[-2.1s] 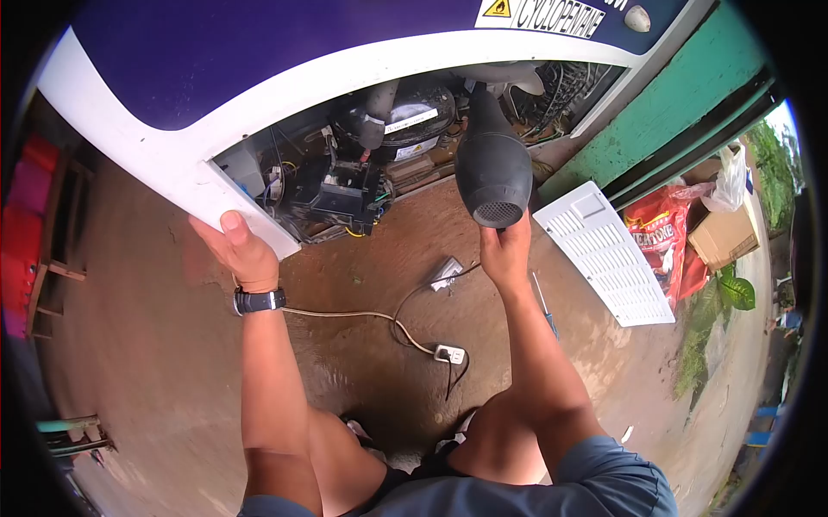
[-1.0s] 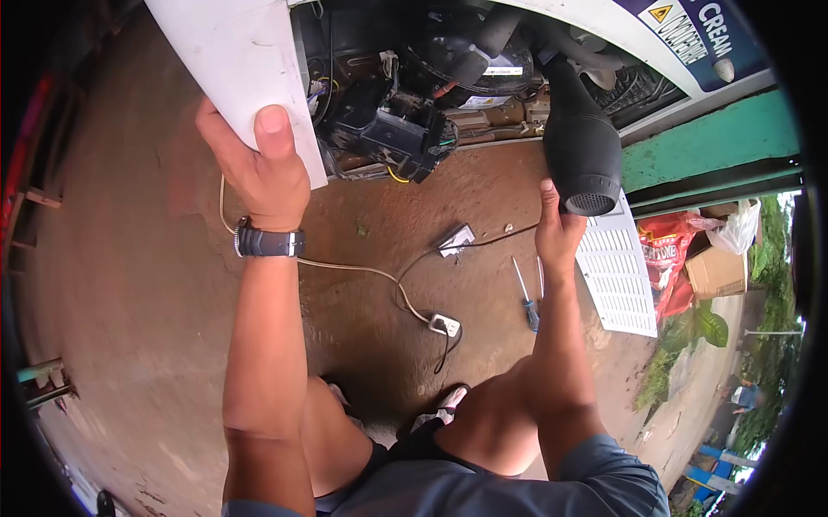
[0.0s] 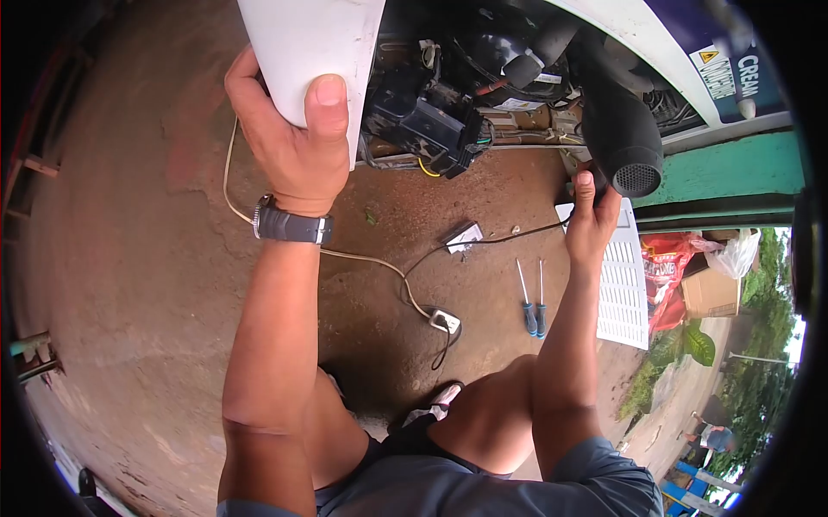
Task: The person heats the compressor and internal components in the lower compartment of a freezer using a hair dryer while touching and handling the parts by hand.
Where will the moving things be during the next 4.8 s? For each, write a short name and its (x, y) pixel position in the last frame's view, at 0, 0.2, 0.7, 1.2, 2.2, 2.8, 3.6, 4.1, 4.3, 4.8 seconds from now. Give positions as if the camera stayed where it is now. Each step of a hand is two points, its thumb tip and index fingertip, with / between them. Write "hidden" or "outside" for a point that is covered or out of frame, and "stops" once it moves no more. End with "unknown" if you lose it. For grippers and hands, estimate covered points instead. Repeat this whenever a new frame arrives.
black hair dryer: (620, 132) (624, 130) (612, 111) (604, 111) (581, 98) (618, 120) stops
left hand: (338, 78)/(269, 45) (344, 77)/(271, 44) (339, 80)/(270, 44) (337, 80)/(270, 45) (338, 84)/(269, 30) (318, 69)/(249, 32) (305, 71)/(248, 33) (320, 73)/(250, 33) (326, 74)/(252, 32) (333, 73)/(257, 34)
right hand: (583, 173)/(594, 161) (587, 172)/(597, 157) (574, 155)/(583, 145) (572, 150)/(583, 141) (573, 162)/(599, 139) (592, 177)/(614, 150) stops

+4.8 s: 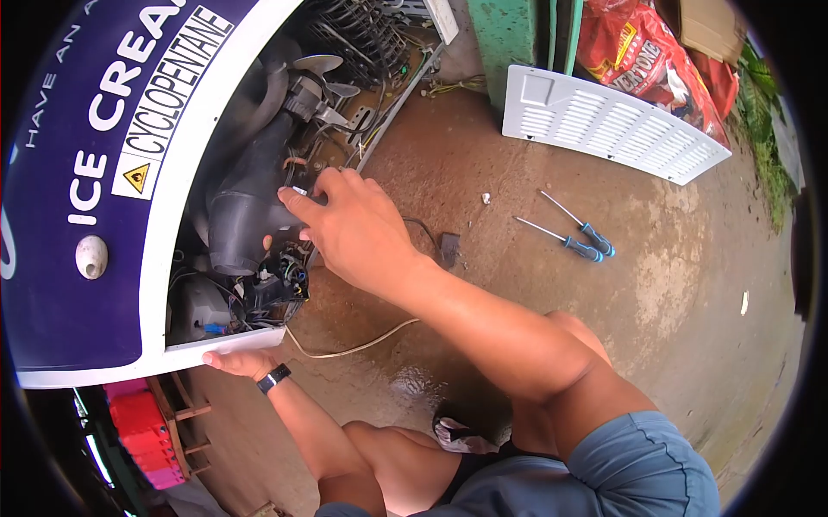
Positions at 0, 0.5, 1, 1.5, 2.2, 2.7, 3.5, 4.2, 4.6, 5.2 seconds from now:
black hair dryer: (246, 209) (247, 212) (240, 225) (244, 220) (241, 226) (245, 220) (406, 114) (425, 117) (402, 115) (410, 108)
left hand: (200, 356)/(193, 335) (200, 356)/(191, 336) (201, 357)/(195, 332) (191, 346)/(190, 342) (204, 338)/(187, 335) (183, 354)/(172, 338) (185, 360)/(166, 339) stops
right hand: (308, 231)/(289, 194) (307, 233)/(290, 196) (307, 238)/(282, 202) (306, 235)/(280, 199) (303, 243)/(282, 210) (296, 257)/(297, 217) (382, 164)/(383, 149) (399, 165)/(396, 160) (382, 167)/(388, 149) (387, 160)/(399, 139)

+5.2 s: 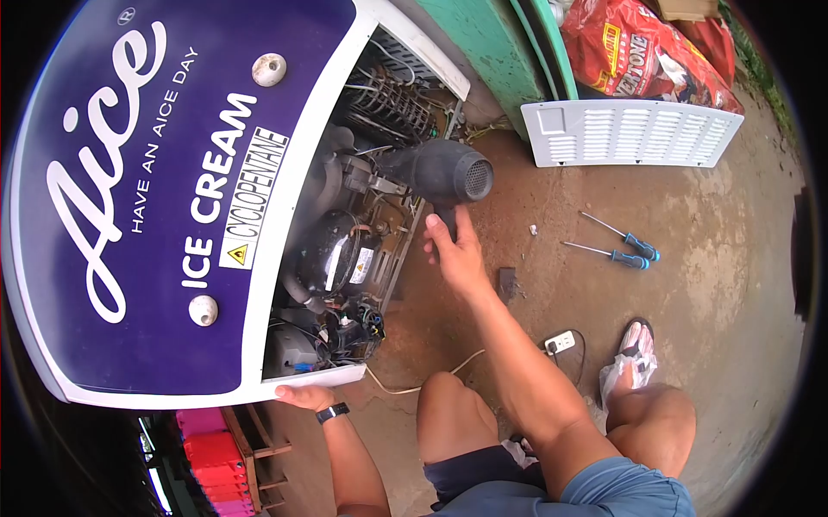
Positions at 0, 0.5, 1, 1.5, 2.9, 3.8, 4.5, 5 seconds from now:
black hair dryer: (440, 172) (443, 173) (460, 215) (466, 213) (426, 201) (432, 171) (376, 245) (342, 272)
right hand: (429, 219)/(438, 198) (423, 220)/(428, 203) (434, 251)/(440, 238) (436, 251)/(440, 240) (410, 246)/(421, 224) (422, 219)/(431, 207) (395, 282)/(403, 252) (380, 297)/(381, 266)

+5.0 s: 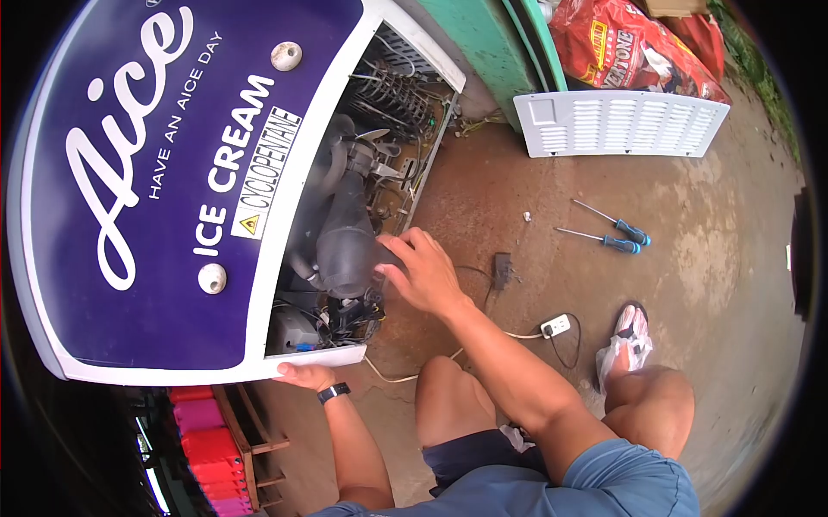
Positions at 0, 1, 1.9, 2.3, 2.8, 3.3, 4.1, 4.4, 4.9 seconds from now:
black hair dryer: (347, 246) (367, 221) (355, 242) (347, 262) (330, 261) (336, 264) (325, 264) stops
right hand: (382, 269)/(383, 239) (393, 254)/(396, 225) (384, 265)/(382, 238) (378, 283)/(371, 252) (367, 280)/(359, 248) (378, 270)/(367, 242) (370, 274)/(356, 247) stops

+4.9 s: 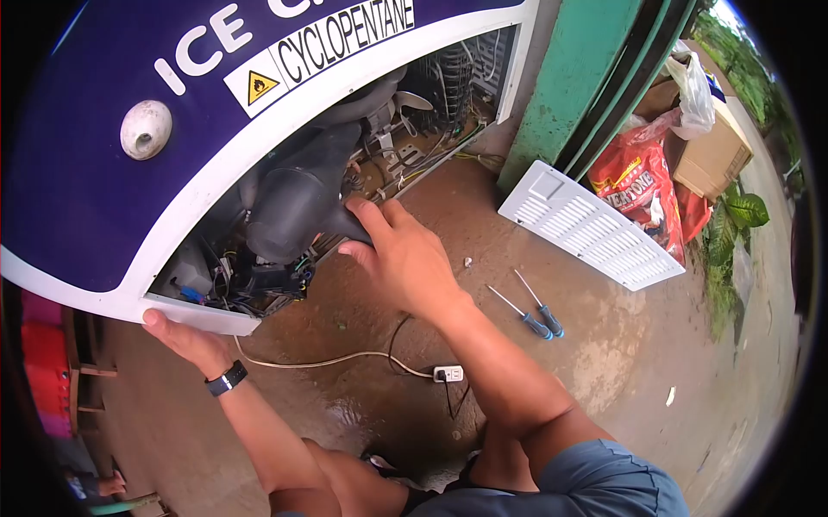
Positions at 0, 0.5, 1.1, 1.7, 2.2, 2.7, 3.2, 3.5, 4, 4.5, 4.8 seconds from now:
black hair dryer: (295, 203) (294, 204) (291, 204) (293, 192) (300, 177) (313, 189) (320, 198) (308, 199) (299, 201) (301, 203) (307, 199)
right hand: (347, 248)/(355, 205) (345, 248)/(355, 206) (344, 247)/(355, 204) (342, 241)/(357, 197) (345, 232)/(362, 188) (366, 231)/(371, 188) (371, 233)/(375, 189) (358, 235)/(361, 192) (346, 244)/(351, 200) (347, 247)/(353, 205) (351, 245)/(356, 205)

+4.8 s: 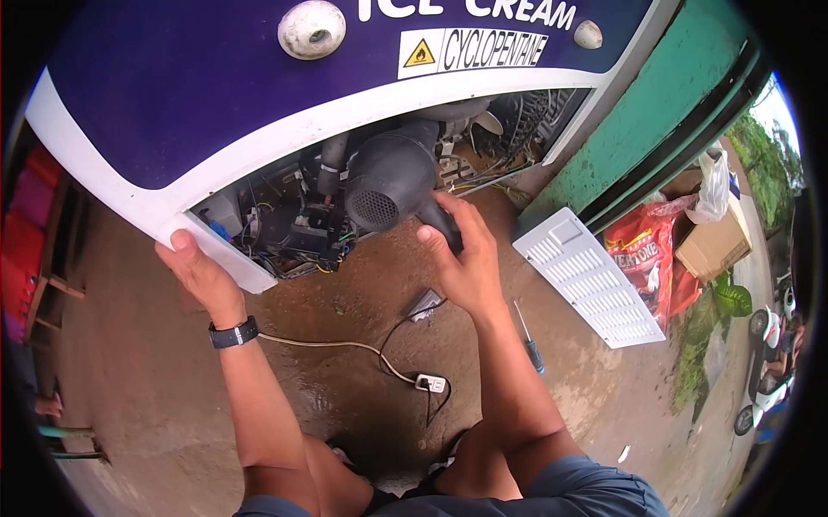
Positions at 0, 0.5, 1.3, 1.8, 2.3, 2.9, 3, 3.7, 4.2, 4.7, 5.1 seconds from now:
black hair dryer: (392, 174) (404, 146) (446, 160) (477, 194) (514, 188) (517, 189) (515, 189) (515, 192) (515, 192) (520, 195) (535, 195)
right hand: (421, 230)/(436, 196) (433, 206)/(448, 176) (478, 218)/(486, 185) (466, 243)/(482, 216) (483, 232)/(490, 217) (487, 229)/(485, 223) (485, 229)/(484, 223) (479, 228)/(486, 215) (477, 228)/(488, 209) (483, 229)/(488, 218) (500, 225)/(501, 216)

